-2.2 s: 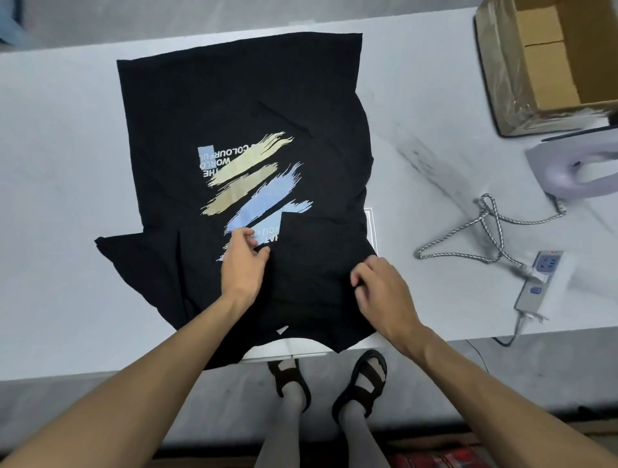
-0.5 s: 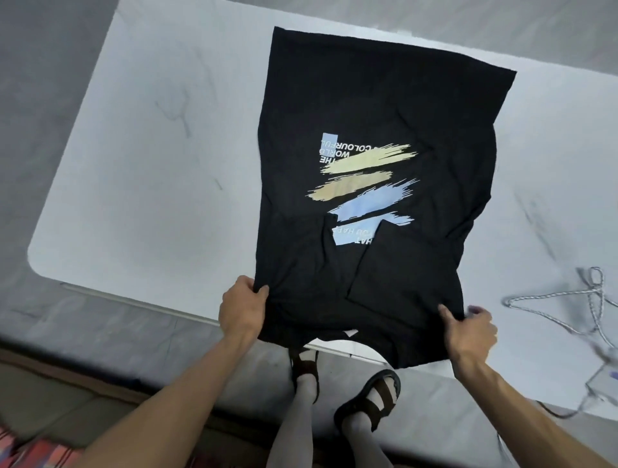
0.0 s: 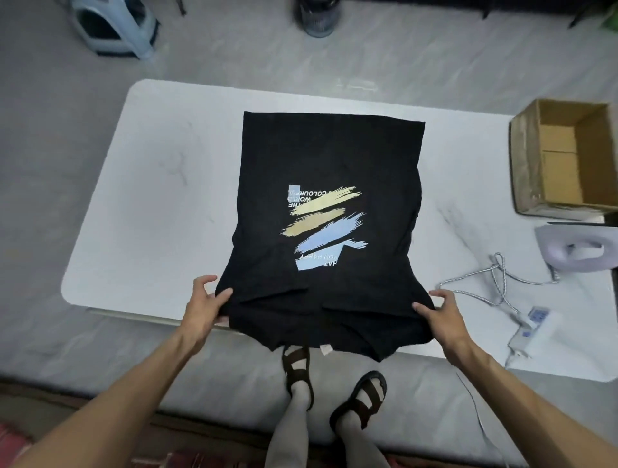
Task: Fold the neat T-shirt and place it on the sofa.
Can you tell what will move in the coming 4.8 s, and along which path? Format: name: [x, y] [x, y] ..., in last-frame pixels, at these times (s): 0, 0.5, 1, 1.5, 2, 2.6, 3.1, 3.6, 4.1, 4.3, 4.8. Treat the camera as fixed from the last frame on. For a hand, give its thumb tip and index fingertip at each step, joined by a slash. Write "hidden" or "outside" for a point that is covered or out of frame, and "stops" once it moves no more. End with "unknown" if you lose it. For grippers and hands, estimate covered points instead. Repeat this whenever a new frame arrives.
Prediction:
black printed T-shirt: [326, 232] [329, 216] [333, 200] [334, 194] [334, 183] [433, 195] outside outside outside outside outside
left hand: [228, 290]/[218, 281] [220, 231]/[227, 228] [259, 160]/[258, 157] [248, 139]/[237, 149] [250, 178]/[250, 189] outside unknown
right hand: [413, 304]/[427, 297] [425, 230]/[430, 239] [401, 159]/[403, 152] [409, 148]/[422, 151] [414, 191]/[414, 196] outside unknown

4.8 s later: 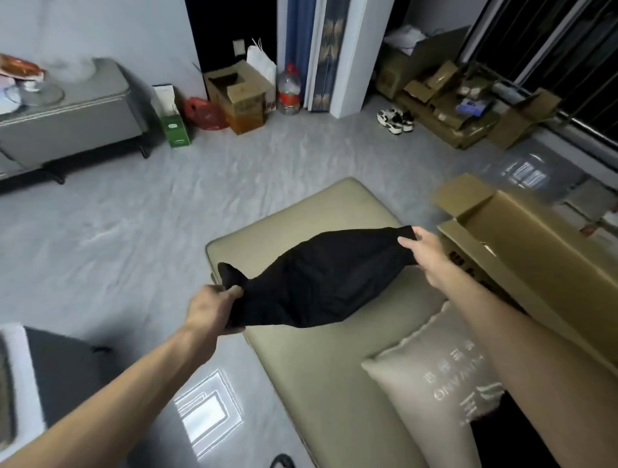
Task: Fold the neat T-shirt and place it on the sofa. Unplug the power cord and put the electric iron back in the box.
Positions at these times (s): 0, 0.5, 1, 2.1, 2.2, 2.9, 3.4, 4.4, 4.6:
black printed T-shirt: [319, 280] [328, 312] [327, 293] stops
left hand: [240, 290]/[239, 299] [293, 358]/[286, 338] [231, 357]/[232, 351] outside outside outside outside outside outside
right hand: [399, 240]/[402, 233] [374, 306]/[378, 292] [286, 321]/[285, 314] outside outside outside outside outside outside

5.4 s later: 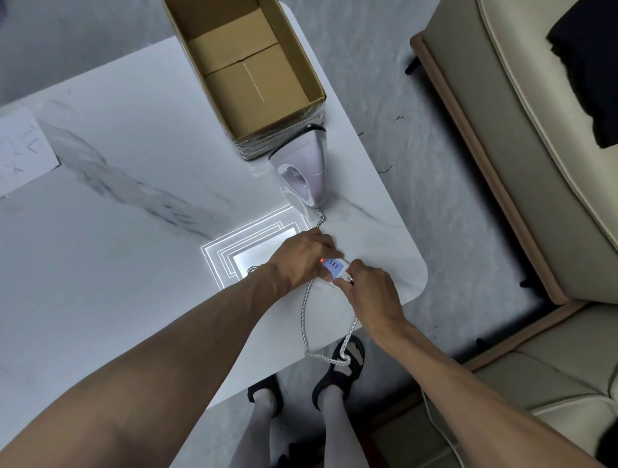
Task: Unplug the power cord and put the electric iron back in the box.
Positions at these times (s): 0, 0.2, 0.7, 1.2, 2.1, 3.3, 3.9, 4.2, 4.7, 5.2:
lavender electric iron: [301, 166] [301, 166] [301, 166] [301, 166] [301, 166] outside outside outside [235, 65] [236, 69]
braided power cord with plug: [323, 328] [325, 330] [327, 331] [328, 327] [354, 326] hidden hidden hidden outside outside
left hand: [334, 275]/[340, 257] [332, 275]/[340, 260] [332, 273]/[341, 255] [332, 273]/[342, 255] [315, 257]/[317, 243] unknown
right hand: [336, 274]/[352, 270] [337, 279]/[352, 277] [339, 278]/[350, 278] [340, 271]/[353, 271] [365, 246]/[365, 246] [98, 97]/[101, 133] unknown

